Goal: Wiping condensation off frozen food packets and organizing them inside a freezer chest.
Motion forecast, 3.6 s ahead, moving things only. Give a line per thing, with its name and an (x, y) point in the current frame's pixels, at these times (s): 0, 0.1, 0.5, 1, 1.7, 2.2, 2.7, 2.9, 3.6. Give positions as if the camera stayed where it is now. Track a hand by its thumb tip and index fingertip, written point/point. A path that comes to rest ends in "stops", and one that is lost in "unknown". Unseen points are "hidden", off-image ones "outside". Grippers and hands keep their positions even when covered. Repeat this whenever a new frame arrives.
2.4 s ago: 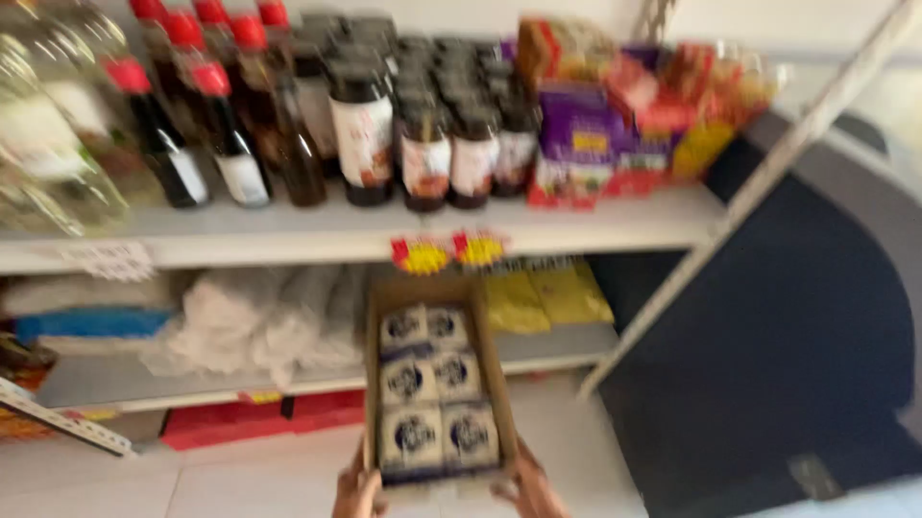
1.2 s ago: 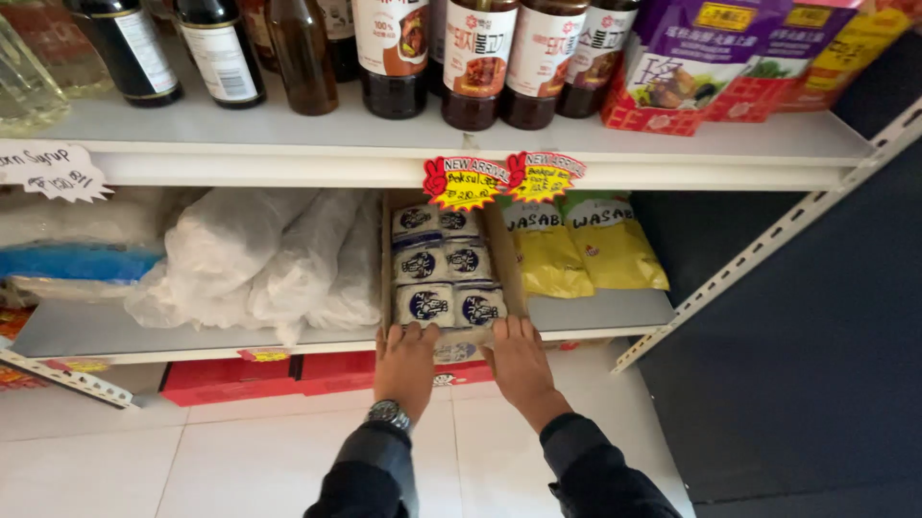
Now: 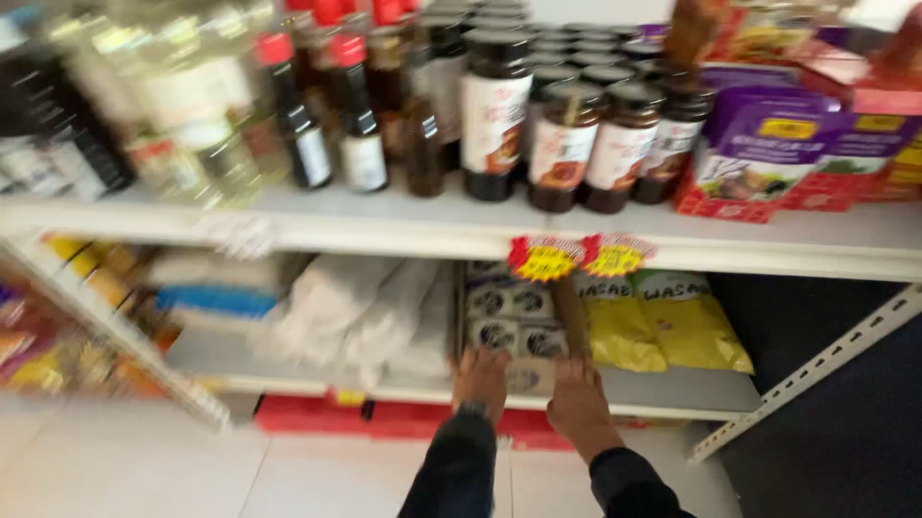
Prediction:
cardboard box of white and blue packets: (516, 324) (516, 350) (598, 481) (598, 481) (598, 481) hidden hidden hidden hidden
left hand: (499, 373)/(502, 357) (502, 386)/(502, 358) (410, 500)/(399, 454) (598, 502)/(496, 331) outside/(248, 440) (98, 266)/(104, 198) unknown
right hand: (554, 400)/(558, 359) (563, 426)/(564, 375) outside/(665, 458) outside/(889, 299) (801, 464)/(745, 429) (708, 148)/(667, 141) outside outside outside

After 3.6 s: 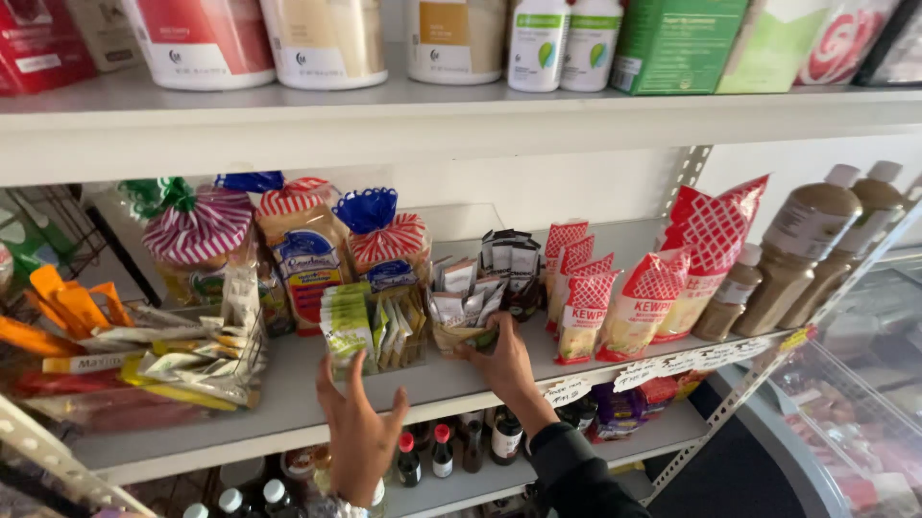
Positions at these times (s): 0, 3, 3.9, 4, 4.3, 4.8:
gold foil pouch: (467, 322) (865, 334) (911, 300) (905, 299) (849, 320) (853, 317)
white and gold stick sachet: hidden hidden hidden hidden (920, 309) outside
left hand: (405, 395)/(360, 353) (843, 385)/(814, 357) (843, 339)/(823, 327) (842, 342)/(828, 333) (875, 354)/(835, 337) outside/(917, 338)
right hand: (459, 348)/(492, 328) (886, 348)/(880, 343) (907, 322)/(908, 302) (905, 321)/(907, 306) (918, 317)/(920, 312) outside

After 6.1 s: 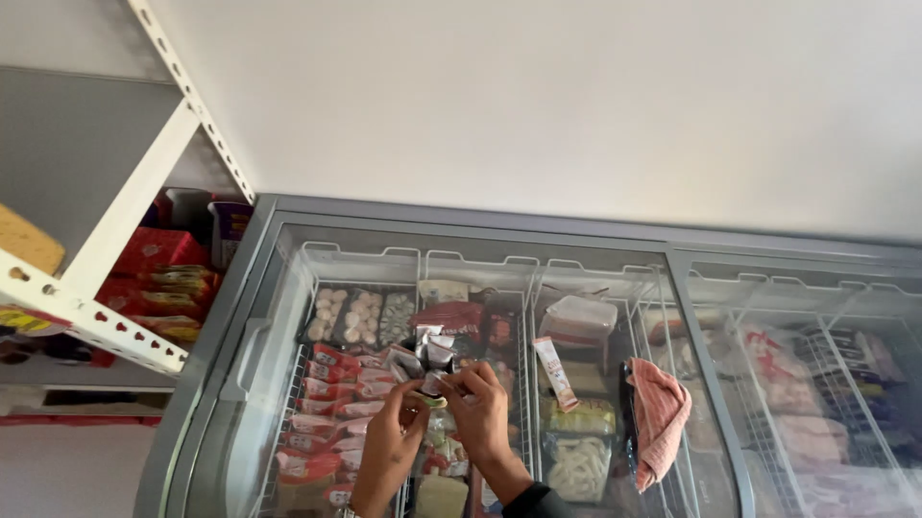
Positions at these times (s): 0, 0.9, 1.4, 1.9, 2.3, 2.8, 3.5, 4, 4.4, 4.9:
gold foil pouch: (432, 367) (419, 369) (419, 369) (410, 392) (410, 374) (410, 374) (410, 374) (410, 392) (412, 370) (412, 370)
pair of white and gold stick sachets: hidden hidden hidden (399, 382) (491, 378) (584, 399) (599, 379) stops
pair of white and gold stick sachets: hidden hidden hidden hidden hidden hidden hidden (363, 388) (466, 369) (611, 401)
left hand: (428, 410)/(419, 382) (559, 391)/(542, 361) (410, 404)/(403, 391) (393, 428)/(385, 401) (443, 420)/(435, 386) (541, 408)/(529, 382) (399, 408)/(404, 405) (387, 405)/(384, 386) (392, 398)/(389, 388) (534, 429)/(512, 386)
right hand: (441, 388)/(448, 384) (610, 389)/(606, 387) (503, 399)/(505, 387) (414, 388)/(415, 378) (527, 364)/(526, 368) (603, 402)/(599, 403) (537, 399)/(542, 387) (428, 368)/(426, 349) (513, 342)/(511, 341) (575, 399)/(568, 393)

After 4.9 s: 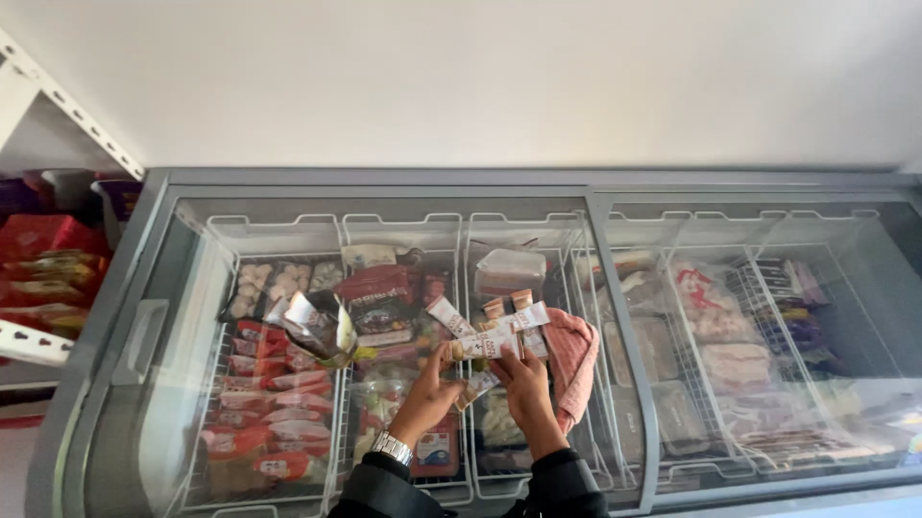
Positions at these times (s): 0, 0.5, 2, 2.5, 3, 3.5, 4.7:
gold foil pouch: (320, 329) (320, 329) (320, 329) (330, 429) (262, 429) (237, 441) (309, 405)
pair of white and gold stick sachets: (484, 345) (380, 352) (380, 352) hidden hidden hidden hidden
white and gold stick sachet: hidden hidden hidden (424, 327) (423, 351) stops
left hand: (464, 382)/(444, 342) (383, 372)/(389, 362) (402, 379)/(386, 336) (368, 396)/(359, 364) (334, 401)/(329, 384) (327, 409)/(318, 420) (291, 396)/(289, 377)
right hand: (508, 348)/(503, 343) (503, 333)/(522, 310) (498, 344)/(515, 334) (392, 397)/(370, 367) (462, 343)/(471, 333) (461, 366)/(459, 339) (490, 299)/(496, 297)

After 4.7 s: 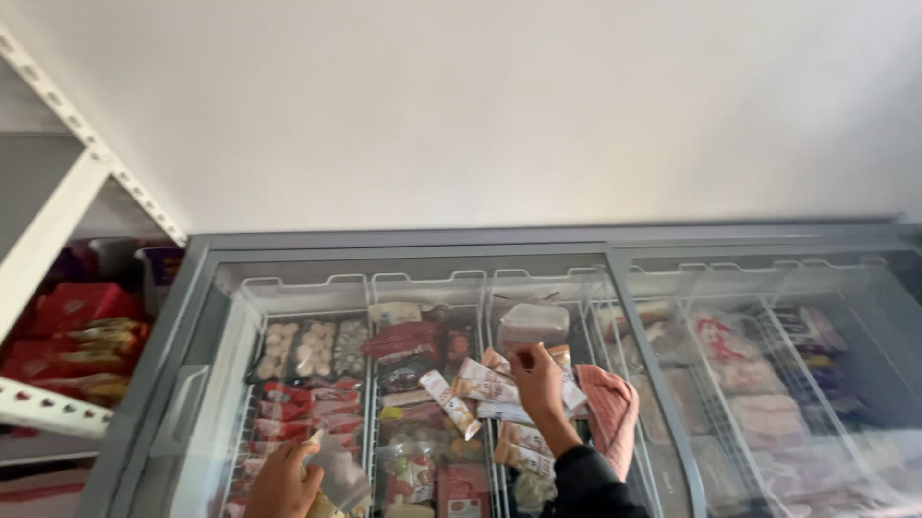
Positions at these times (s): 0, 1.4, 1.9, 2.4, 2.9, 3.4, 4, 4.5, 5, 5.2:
gold foil pouch: (334, 478) (724, 489) (739, 504) (569, 471) (467, 431) (377, 429) (395, 398) (459, 387) (467, 411) (496, 423)
pink cloth: (611, 411) (642, 420) (627, 440) (501, 450) (400, 433) (390, 462) (378, 500) hidden hidden hidden
left hand: (316, 468)/(313, 448) (672, 444)/(678, 405) (643, 472)/(626, 421) outside/(564, 498) (471, 497)/(457, 445) (380, 502)/(396, 459) (364, 454)/(391, 413) (448, 439)/(454, 411) (478, 442)/(478, 427) (482, 456)/(487, 421)
right hand: (512, 356)/(517, 354) (760, 493)/(707, 453) (783, 498)/(729, 461) (600, 435)/(567, 400) (524, 440)/(493, 391) (437, 424)/(406, 403) (425, 409)/(409, 388) (493, 392)/(474, 370) (495, 431)/(495, 391) (546, 411)/(510, 397)

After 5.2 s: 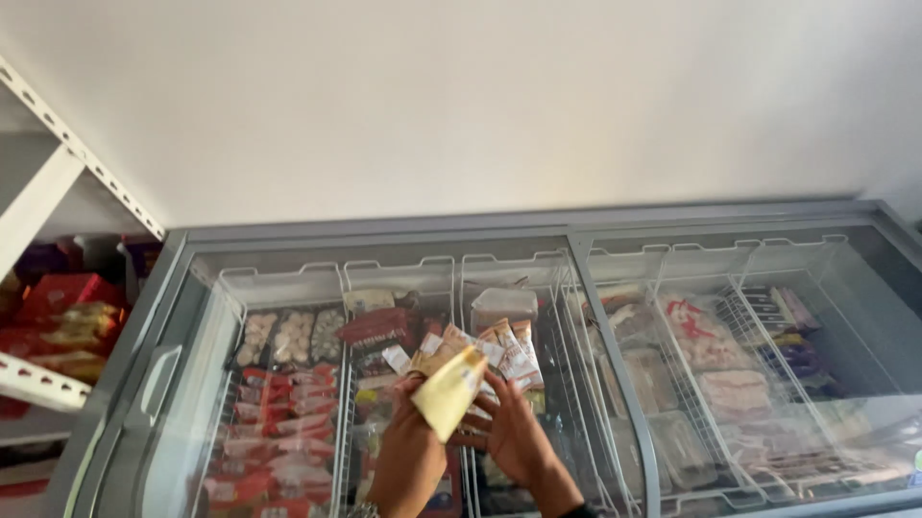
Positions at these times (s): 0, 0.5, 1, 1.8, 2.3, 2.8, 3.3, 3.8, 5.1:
gold foil pouch: (451, 391) (499, 334) (478, 350) (470, 363) (508, 377) (511, 398) (506, 372) (530, 372) (488, 353)
pink cloth: hidden (495, 378) (459, 387) (451, 404) (461, 338) (474, 347) (446, 339) (492, 363) (438, 363)
left hand: (438, 423)/(444, 389) (504, 398)/(516, 362) (460, 388)/(467, 367) (488, 401)/(487, 377) (466, 377)/(464, 325) (463, 410)/(488, 360) (440, 395)/(446, 339) (488, 423)/(498, 382) (456, 400)/(451, 360)
right hand: (505, 382)/(476, 369) (538, 326)/(485, 319) (510, 355)/(468, 338) (499, 369)/(497, 310) (510, 362)/(505, 315) (519, 368)/(498, 320) (519, 367)/(506, 327) (512, 373)/(509, 330) (495, 394)/(507, 327)

